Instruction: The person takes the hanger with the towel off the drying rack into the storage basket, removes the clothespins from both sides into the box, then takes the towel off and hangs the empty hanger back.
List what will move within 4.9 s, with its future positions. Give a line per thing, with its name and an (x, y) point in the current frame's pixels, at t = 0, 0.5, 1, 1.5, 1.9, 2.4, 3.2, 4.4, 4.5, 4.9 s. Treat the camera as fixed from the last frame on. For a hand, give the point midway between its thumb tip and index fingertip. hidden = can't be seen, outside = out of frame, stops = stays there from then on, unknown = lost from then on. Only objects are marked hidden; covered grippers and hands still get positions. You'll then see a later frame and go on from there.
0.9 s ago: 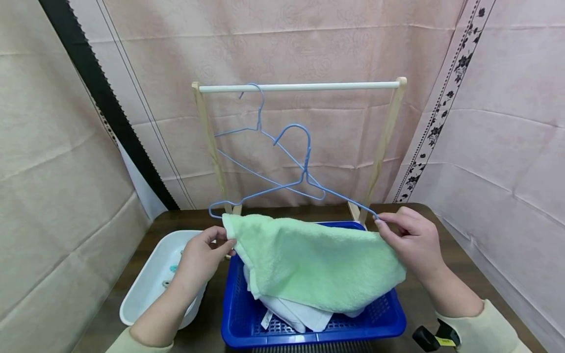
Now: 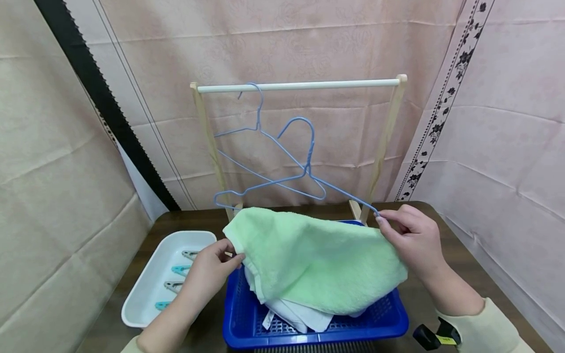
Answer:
left hand: (241, 256) (244, 267) (246, 270) (236, 262) (233, 252) (245, 257) (242, 240) (256, 233) (258, 234) (264, 247)

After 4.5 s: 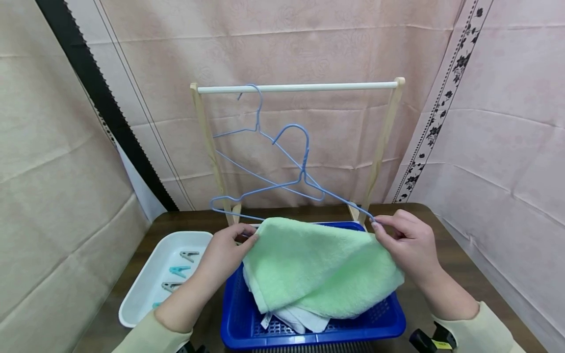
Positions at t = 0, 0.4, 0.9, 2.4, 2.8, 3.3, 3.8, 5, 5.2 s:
blue wire hanger: (302, 180) (300, 180) (294, 182) (286, 186) (284, 186) (284, 187) (287, 187) (294, 182) (294, 182)
left hand: (256, 235) (263, 248) (267, 261) (266, 239) (267, 244) (259, 250) (257, 252) (264, 251) (267, 245)
right hand: (372, 226) (368, 225) (363, 225) (356, 227) (354, 227) (352, 227) (355, 226) stops

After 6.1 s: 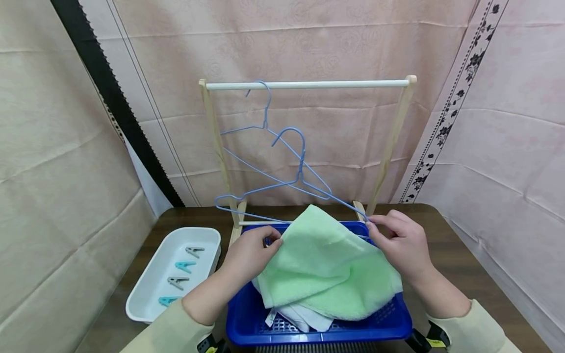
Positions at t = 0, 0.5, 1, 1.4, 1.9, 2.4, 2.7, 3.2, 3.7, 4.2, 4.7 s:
light green towel: (324, 267) (322, 284) stops
blue wire hanger: (299, 180) (303, 179) (307, 180) (309, 180) (314, 174) (325, 159) (338, 140) (379, 106) (394, 104) (366, 115) (346, 115)
left hand: (281, 242) (276, 249) (271, 253) (264, 252) (255, 247) (239, 229) (226, 213) (214, 197) (213, 186) (217, 164) (217, 148)
right hand: (365, 225) (368, 225) (372, 227) (374, 227) (381, 222) (396, 212) (410, 199) (446, 179) (456, 175) (425, 170) (404, 161)

